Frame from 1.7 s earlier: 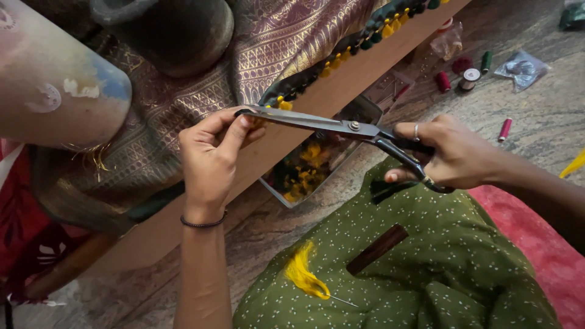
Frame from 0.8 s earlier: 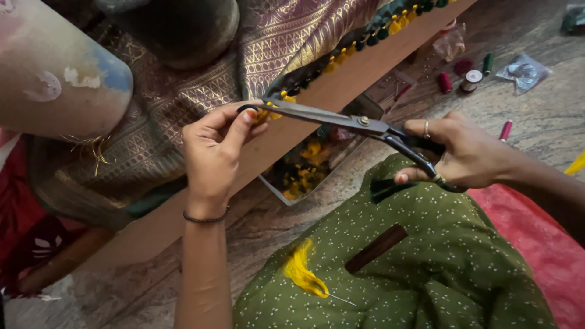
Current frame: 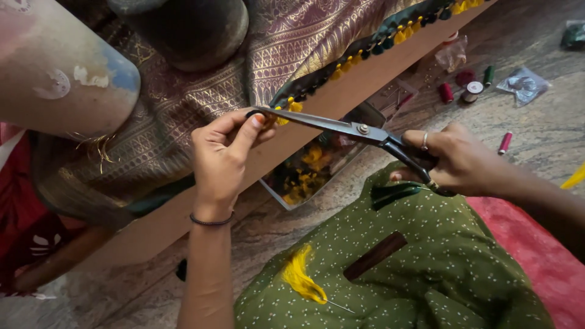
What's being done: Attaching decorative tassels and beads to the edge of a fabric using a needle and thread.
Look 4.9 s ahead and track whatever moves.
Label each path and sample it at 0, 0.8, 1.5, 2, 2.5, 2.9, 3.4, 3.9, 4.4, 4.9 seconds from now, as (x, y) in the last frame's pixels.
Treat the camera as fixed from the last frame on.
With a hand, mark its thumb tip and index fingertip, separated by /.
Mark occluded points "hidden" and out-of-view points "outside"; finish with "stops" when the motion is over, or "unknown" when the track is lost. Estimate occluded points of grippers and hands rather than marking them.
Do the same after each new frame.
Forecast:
large black-handled scissors: (363, 131) (366, 130) (408, 163) (431, 263) (413, 279) (395, 264) stops
maroon and gold saree with tassels: (258, 66) (260, 66) (265, 80) (265, 80) (250, 102) (252, 101) (251, 94) (245, 85) (246, 80) (248, 79)
left hand: (257, 117)/(265, 110) (260, 119)/(269, 113) (306, 165)/(304, 143) (292, 137)/(292, 132) (277, 129)/(282, 135) (297, 139)/(292, 135) (293, 137)/(296, 139) (285, 126)/(293, 123) (301, 136)/(297, 133) (294, 122)/(304, 122)
right hand: (395, 179)/(408, 165) (394, 178)/(407, 161) (426, 210)/(435, 196) (470, 292)/(451, 277) (476, 279)/(451, 275) (452, 263)/(447, 256) (323, 137)/(315, 130) (340, 145)/(339, 147) (426, 192)/(434, 184) (438, 186)/(439, 184)

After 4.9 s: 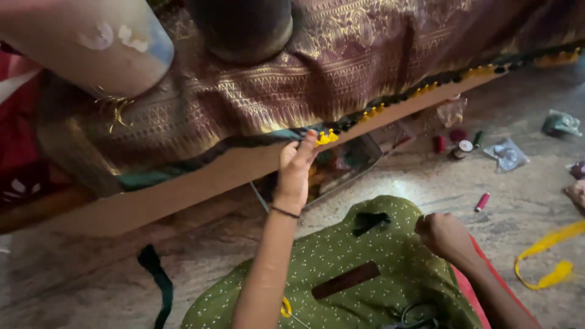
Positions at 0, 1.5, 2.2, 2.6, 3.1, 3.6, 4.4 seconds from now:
dark green thread bundle on a needle: (372, 221) (323, 176) (290, 153) (288, 153) (287, 150) stops
left hand: (306, 136)/(315, 139) (282, 140)/(284, 139) (277, 145)/(283, 146) stops
right hand: (420, 231)/(421, 229) (322, 166)/(319, 162) (292, 156)/(288, 149) (292, 156)/(289, 151) (295, 154)/(291, 147) (294, 156)/(291, 150) (291, 153)/(288, 145)

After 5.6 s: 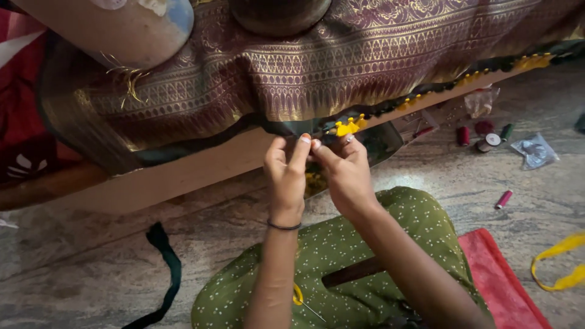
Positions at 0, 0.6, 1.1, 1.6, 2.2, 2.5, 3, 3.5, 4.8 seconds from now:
maroon and gold saree with tassels: (309, 69) (309, 62) (314, 62) (321, 69) (320, 71) (318, 71) (306, 68) (313, 72) (310, 82)
dark green thread bundle on a needle: (315, 139) hidden hidden (332, 134) (329, 113) (329, 103) (323, 167) (317, 147) (322, 163)
dark brown comb: (354, 272) (354, 272) (354, 272) (354, 272) (354, 272) (354, 272) (354, 272) (354, 272) (356, 243)
left hand: (306, 138)/(309, 138) (306, 137)/(306, 136) (325, 134)/(331, 131) (322, 137)/(332, 134) (319, 143)/(334, 136) (325, 141)/(330, 128) (315, 140)/(303, 142) (312, 148)/(300, 157) (317, 140)/(324, 142)
right hand: (317, 145)/(315, 136) (320, 127)/(322, 123) (332, 119)/(335, 114) (333, 104)/(333, 106) (354, 42)/(350, 46) (357, 19)/(357, 25) (338, 215)/(332, 214) (326, 137)/(319, 153) (372, 240)/(361, 236)

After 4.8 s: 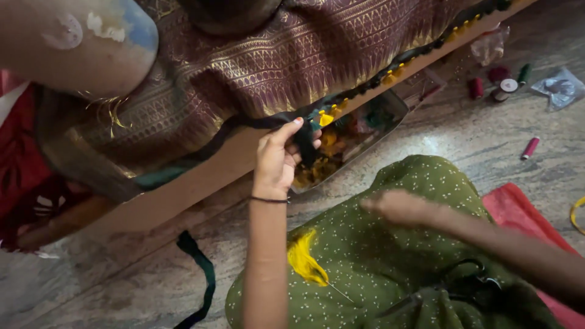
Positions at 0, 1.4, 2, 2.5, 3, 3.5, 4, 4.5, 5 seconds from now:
maroon and gold saree with tassels: (274, 64) (276, 54) (284, 44) (280, 42) (274, 48) (280, 55) (279, 56) (280, 48) (282, 48)
dark green thread bundle on a needle: (306, 144) (304, 142) (315, 141) (310, 130) (304, 132) (311, 142) (307, 136) (311, 136) (312, 141)
dark brown comb: (366, 215) (336, 146) (369, 247) (369, 247) (363, 241) (364, 140) (347, 140) (377, 145) (355, 139)
left hand: (295, 122)/(305, 123) (297, 121)/(307, 129) (313, 133)/(319, 135) (303, 119)/(311, 124) (298, 114)/(308, 119) (304, 119)/(314, 124) (303, 119)/(312, 121) (306, 117)/(313, 122) (308, 118)/(315, 123)
right hand: (383, 209)/(371, 207) (345, 143)/(335, 146) (312, 124)/(313, 129) (314, 129)/(305, 133) (381, 237)/(376, 224) (379, 152)/(365, 147) (357, 136)/(332, 121) (367, 135)/(354, 119) (357, 131)/(338, 131)

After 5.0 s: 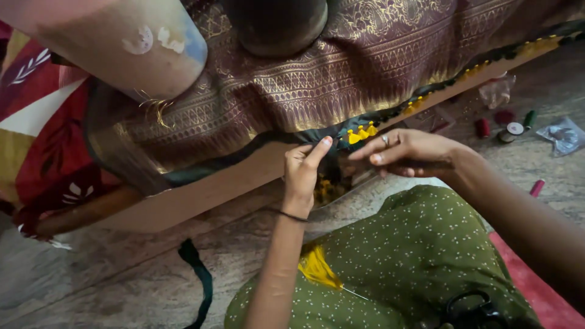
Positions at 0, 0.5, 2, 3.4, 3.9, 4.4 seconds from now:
maroon and gold saree with tassels: (311, 79) (304, 70) (305, 73) (310, 65) (315, 68) (320, 71)
dark green thread bundle on a needle: (329, 164) (324, 158) (310, 136) (319, 139) (324, 143) (328, 144)
dark brown comb: (375, 166) (385, 276) stops
left hand: (328, 142)/(333, 148) (327, 153)/(335, 152) (322, 145)/(321, 143) (316, 141)/(315, 138) (325, 142)/(322, 140) (330, 143)/(328, 142)
right hand: (373, 159)/(354, 157) (370, 198)/(354, 187) (311, 131)/(303, 124) unknown

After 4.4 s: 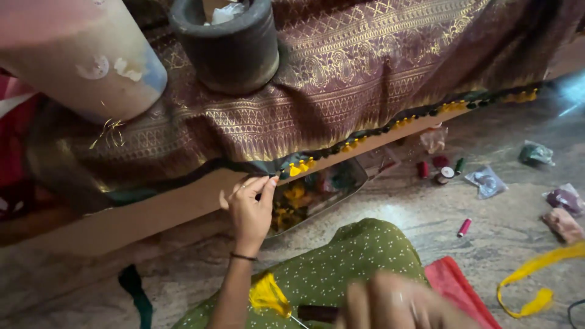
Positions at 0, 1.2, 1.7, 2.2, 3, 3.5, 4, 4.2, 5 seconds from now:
maroon and gold saree with tassels: (270, 114) (264, 114) (261, 118) (260, 117) (255, 113) (255, 113) (252, 110) (250, 114) (256, 115)
dark green thread bundle on a needle: (272, 181) (266, 181) (265, 187) (253, 198) (255, 183) (252, 185) (249, 190) (250, 194) (253, 191)
thin gold thread: hidden hidden (269, 180) (220, 173) (267, 180) (228, 138) (263, 178) (251, 176) (266, 180)
left hand: (274, 180)/(273, 178) (271, 179)/(268, 177) (266, 183)/(273, 180) (263, 184)/(261, 181) (258, 182)/(262, 181) (256, 183)/(253, 177) (254, 181)/(258, 180) (255, 181)/(254, 178) (258, 182)/(259, 181)
right hand: (422, 297)/(395, 314) (409, 272)/(412, 284) (274, 180)/(274, 175) (237, 175)/(244, 170) (278, 185)/(273, 175) (250, 176)/(237, 166) (275, 186)/(269, 176) (257, 171)/(254, 169) (273, 184)/(270, 177)

